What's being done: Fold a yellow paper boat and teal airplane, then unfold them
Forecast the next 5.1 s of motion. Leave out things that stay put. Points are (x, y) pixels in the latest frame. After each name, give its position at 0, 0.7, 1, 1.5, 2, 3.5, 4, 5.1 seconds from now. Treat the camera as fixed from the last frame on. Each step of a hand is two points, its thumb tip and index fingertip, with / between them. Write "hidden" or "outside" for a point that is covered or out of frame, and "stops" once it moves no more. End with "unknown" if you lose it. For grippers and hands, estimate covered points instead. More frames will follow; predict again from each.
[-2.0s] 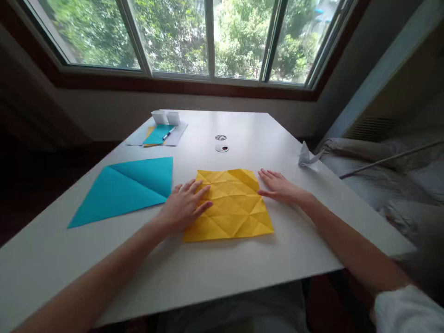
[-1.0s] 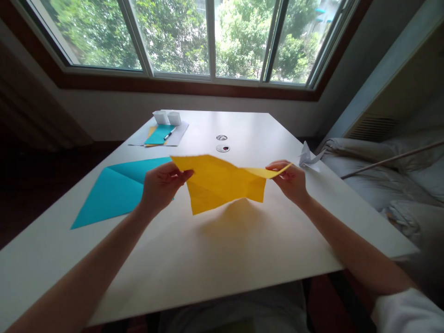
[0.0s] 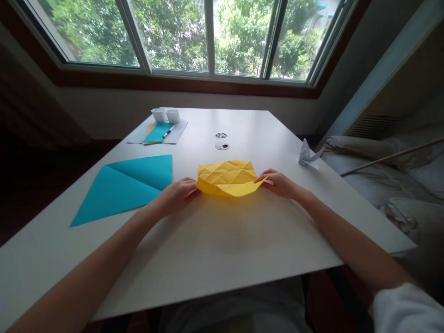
yellow creased paper sheet: (228, 180) (232, 188) (229, 191) (229, 194) (230, 205) (232, 200) (233, 200) (233, 203)
left hand: (202, 193)/(207, 192) (214, 195)/(217, 181) (223, 210)/(227, 191) (222, 211)/(229, 197) (211, 199)/(207, 186) (205, 184)/(205, 180) (205, 185)/(206, 182) (208, 194)/(214, 196)
right hand: (260, 184)/(255, 184) (258, 185)/(252, 173) (256, 186)/(253, 180) (246, 200)/(243, 184) (251, 195)/(248, 185) (258, 182)/(253, 178) (257, 183)/(253, 178) (254, 187)/(249, 189)

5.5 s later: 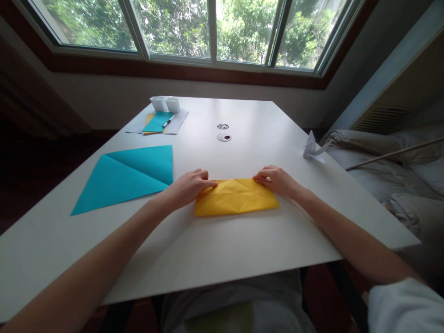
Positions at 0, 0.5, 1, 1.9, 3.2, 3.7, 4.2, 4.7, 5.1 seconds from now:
left hand: (209, 185)/(219, 187) (218, 186)/(215, 191) (222, 190)/(213, 191) (229, 197)/(236, 197) (225, 212)/(238, 193) (225, 213)/(237, 190) (225, 214)/(237, 191) (199, 217)/(213, 196) (210, 217)/(230, 214)
right hand: (258, 180)/(254, 181) (256, 182)/(250, 185) (251, 187)/(251, 188) (251, 187)/(250, 186) (254, 248)/(238, 210) (251, 248)/(233, 215) (277, 242)/(261, 210) (279, 240)/(262, 211) (253, 224)/(249, 208)

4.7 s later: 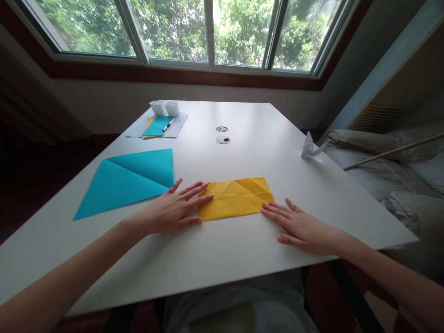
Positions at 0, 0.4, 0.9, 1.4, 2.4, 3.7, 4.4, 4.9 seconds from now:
yellow creased paper sheet: (234, 199) (232, 193) (232, 196) (233, 188) (234, 196) (234, 162) (235, 186) (237, 191)
left hand: (200, 219)/(213, 198) (211, 218)/(230, 215) (213, 222)/(232, 218) (209, 194)/(219, 189) (216, 177)/(210, 175) (216, 155)/(220, 157) (222, 198)/(221, 180) (220, 201)/(227, 193)
right hand: (278, 240)/(261, 211) (252, 225)/(248, 209) (247, 200)/(243, 180) (259, 215)/(250, 190) (248, 230)/(236, 222) (250, 159)/(248, 158) (248, 189)/(246, 189) (239, 179)/(235, 173)

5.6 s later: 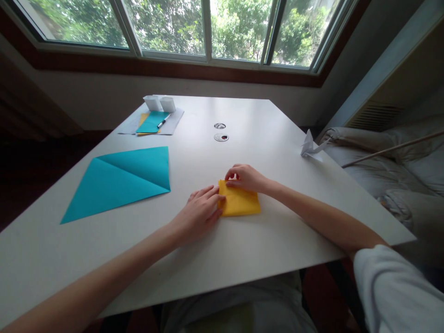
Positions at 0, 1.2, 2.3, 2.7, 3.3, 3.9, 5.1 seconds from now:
yellow creased paper sheet: (239, 200) (227, 210) (233, 209) (234, 206) (232, 206) (229, 207) (234, 224)
left hand: (222, 208)/(226, 201) (219, 191)/(218, 185) (218, 194)/(223, 191) (224, 208)/(227, 192) (225, 212)/(225, 189) (225, 217)/(222, 190) (225, 202)/(226, 196)
right hand: (227, 183)/(227, 182) (237, 185)/(232, 182) (238, 186)/(236, 188) (240, 183)/(237, 187) (241, 242)/(233, 203) (228, 209)/(225, 187) (240, 209)/(240, 197)

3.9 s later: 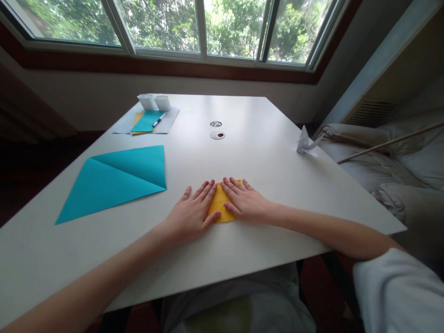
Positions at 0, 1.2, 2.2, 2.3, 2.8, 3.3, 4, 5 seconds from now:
yellow creased paper sheet: (223, 202) (229, 219) (226, 200) (227, 185) (229, 184) (224, 183) (229, 189) (233, 193)
left hand: (220, 212)/(217, 186) (219, 197)/(221, 191) (211, 183)/(209, 185) (208, 180)/(204, 172) (228, 199)/(224, 178) (214, 182)/(213, 175) (211, 203)/(221, 194) (220, 201)/(219, 200)
right hand: (223, 204)/(220, 183) (234, 204)/(235, 192) (243, 202)/(241, 203) (243, 188)/(243, 191) (232, 199)/(229, 198) (233, 198)/(232, 185) (247, 190)/(241, 191) (248, 195)/(257, 204)

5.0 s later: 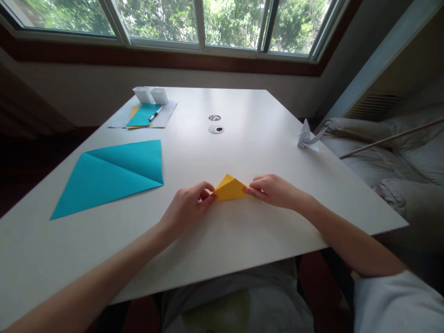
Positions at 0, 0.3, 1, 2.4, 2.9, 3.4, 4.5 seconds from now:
yellow creased paper sheet: (230, 189) (229, 189) (234, 195) (231, 187) (237, 197) (238, 199) (225, 196)
left hand: (216, 197)/(215, 196) (215, 201)/(215, 204) (232, 226)/(236, 209) (215, 199)/(219, 193) (214, 198)/(220, 196) (223, 207)/(220, 198) (217, 200)/(214, 192)
right hand: (245, 191)/(255, 200) (242, 190)/(237, 186) (233, 186)/(234, 187) (239, 179)/(241, 180) (237, 185)/(233, 166) (239, 182)/(240, 180) (231, 215)/(227, 215)

